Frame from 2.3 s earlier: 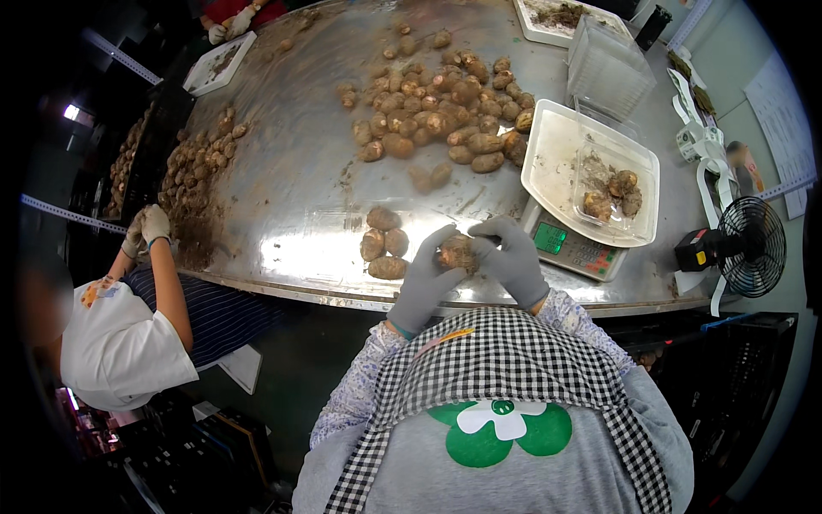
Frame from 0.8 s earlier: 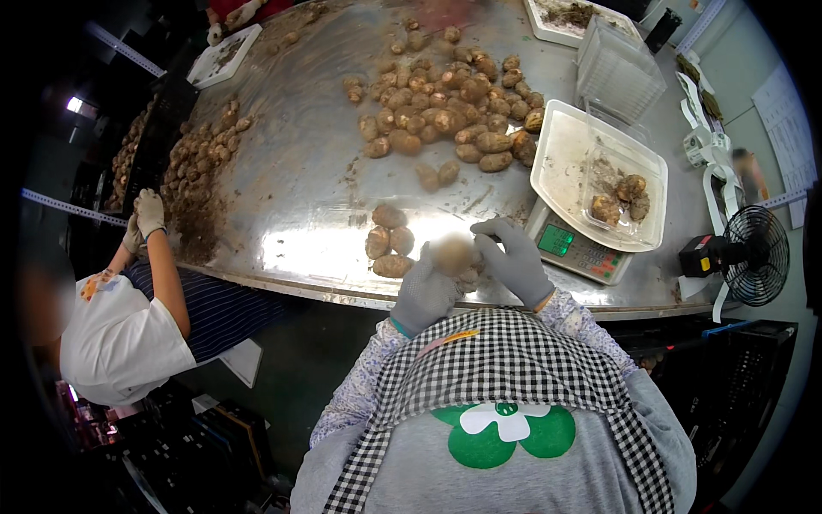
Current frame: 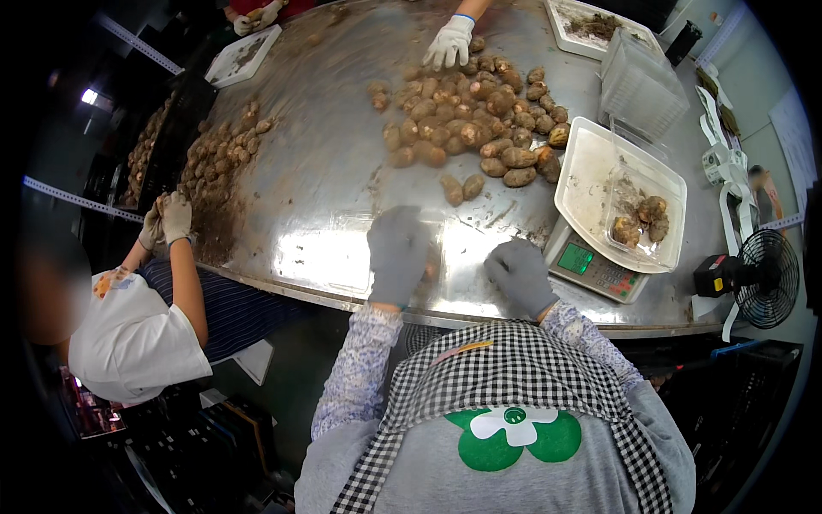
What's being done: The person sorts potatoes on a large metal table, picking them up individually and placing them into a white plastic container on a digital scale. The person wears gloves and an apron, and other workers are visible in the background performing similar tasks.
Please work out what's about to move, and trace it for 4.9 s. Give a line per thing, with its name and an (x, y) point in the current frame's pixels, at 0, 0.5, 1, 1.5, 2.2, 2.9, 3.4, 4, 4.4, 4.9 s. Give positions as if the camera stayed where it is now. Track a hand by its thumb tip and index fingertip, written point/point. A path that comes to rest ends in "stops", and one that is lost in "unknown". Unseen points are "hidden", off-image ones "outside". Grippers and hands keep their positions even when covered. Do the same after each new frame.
small oval taro: (452, 190) (466, 224) (482, 265) (470, 263) (498, 277) hidden hidden hidden hidden hidden
small brown taro: (473, 186) (476, 179) (497, 230) (510, 236) hidden hidden hidden hidden hidden hidden
left hand: (429, 231)/(421, 210) (480, 195)/(476, 174) (491, 246)/(503, 227) (481, 264)/(481, 228) (496, 235)/(512, 221) (489, 180)/(482, 155) (488, 164)/(481, 131) (492, 237)/(493, 198) (477, 227)/(495, 215) (463, 215)/(506, 225)
right hand: (489, 264)/(496, 261) (499, 261)/(504, 262) (506, 243)/(514, 199) (528, 231)/(508, 231) (495, 257)/(496, 248) (641, 183)/(647, 183) (523, 237)/(519, 224) (523, 219)/(519, 207) (521, 227)/(528, 200) (515, 237)/(515, 213)

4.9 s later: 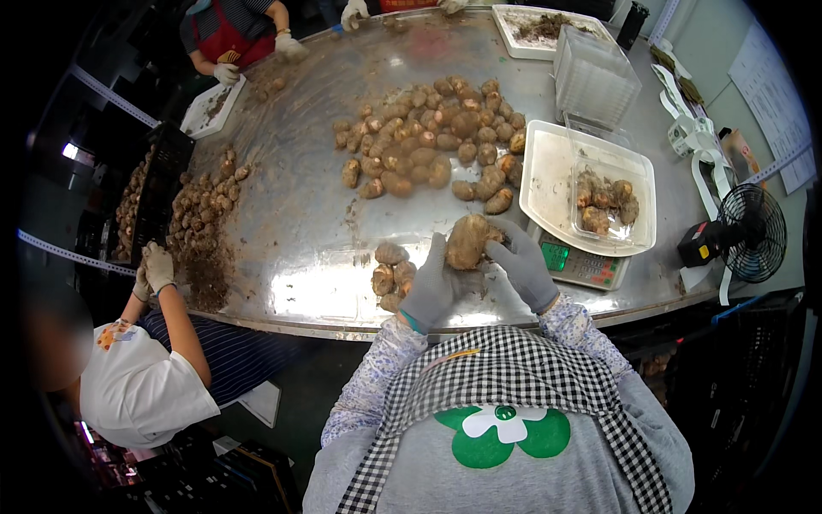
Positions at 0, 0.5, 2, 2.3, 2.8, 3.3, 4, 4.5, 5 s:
large plump taro: (467, 242) (455, 246) (444, 250) (441, 266) (439, 268) (362, 272) (392, 254) stops
grey-brown oval taro: (390, 253) (390, 253) (390, 253) (390, 253) (390, 253) (390, 253) (446, 285) (398, 253) hidden
left hand: (436, 233)/(479, 236) (433, 236)/(462, 226) (445, 249)/(446, 231) (448, 263)/(453, 246) (425, 262)/(447, 250) (356, 269)/(358, 268) (434, 261)/(454, 254) (404, 257)/(402, 242) (236, 154)/(242, 149)
right hand: (488, 246)/(486, 224) (486, 247)/(479, 228) (478, 231)/(474, 237) (452, 260)/(462, 262) (449, 271)/(465, 271) (456, 264)/(470, 269) (444, 239)/(457, 250) (469, 229)/(465, 224) (452, 260)/(451, 254)

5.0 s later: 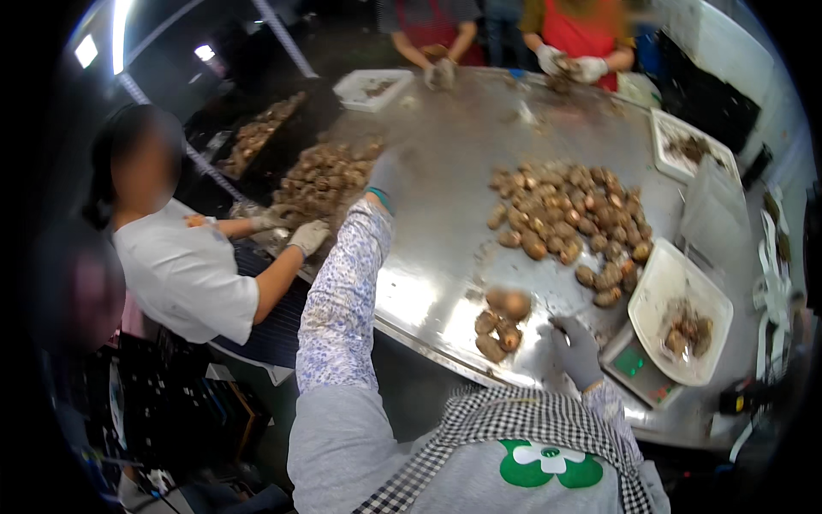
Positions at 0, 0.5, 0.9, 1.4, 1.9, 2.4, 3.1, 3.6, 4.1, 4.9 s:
long brown taro: (533, 245) (533, 245) (546, 264) (568, 297) (552, 320) (464, 323) (481, 326) stops
tapered brown taro: (608, 278) (608, 278) (608, 278) (608, 278) (608, 278) (608, 278) (608, 278) (608, 278) (601, 298) (586, 335)
clear plastic clamshell box: (501, 325) (501, 325) (501, 325) (501, 325) (501, 325) (501, 325) (501, 325) (493, 326) (479, 320) (479, 320)
left hand: (400, 148)/(407, 146) (517, 247)/(521, 227) (541, 244)/(533, 228) (561, 321)/(570, 289) (549, 337)/(548, 303) (474, 328)/(454, 313) (467, 313)/(460, 293) (507, 308)/(506, 283) (619, 284)/(616, 255) (581, 329)/(589, 324)
right hand: (553, 330)/(553, 324) (562, 336)/(561, 332) (558, 334)/(558, 330) (572, 315)/(586, 287) (561, 331)/(565, 318) (532, 343)/(531, 337) (537, 331)/(546, 342) (497, 352)/(502, 353) (556, 370)/(553, 366) (603, 341)/(597, 334)

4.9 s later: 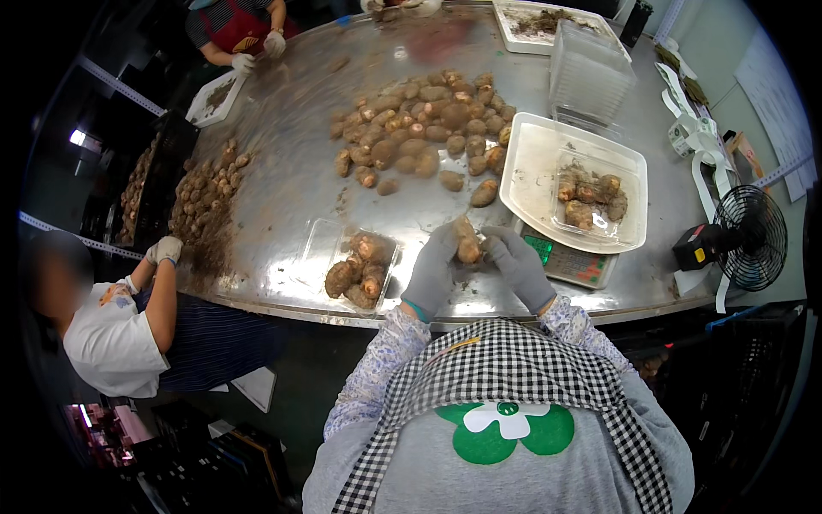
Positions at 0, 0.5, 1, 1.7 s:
tapered brown taro: (467, 242) (491, 273) (496, 265) (608, 209)
oval brown taro: (484, 193) (477, 210) (468, 228) (555, 188)
left hand: (459, 238)/(471, 229) (495, 186)/(492, 168) (453, 219)/(470, 220) (574, 194)/(556, 178)
right hand: (490, 242)/(486, 236) (485, 274)/(489, 261) (487, 265)/(486, 256) (598, 209)/(616, 188)

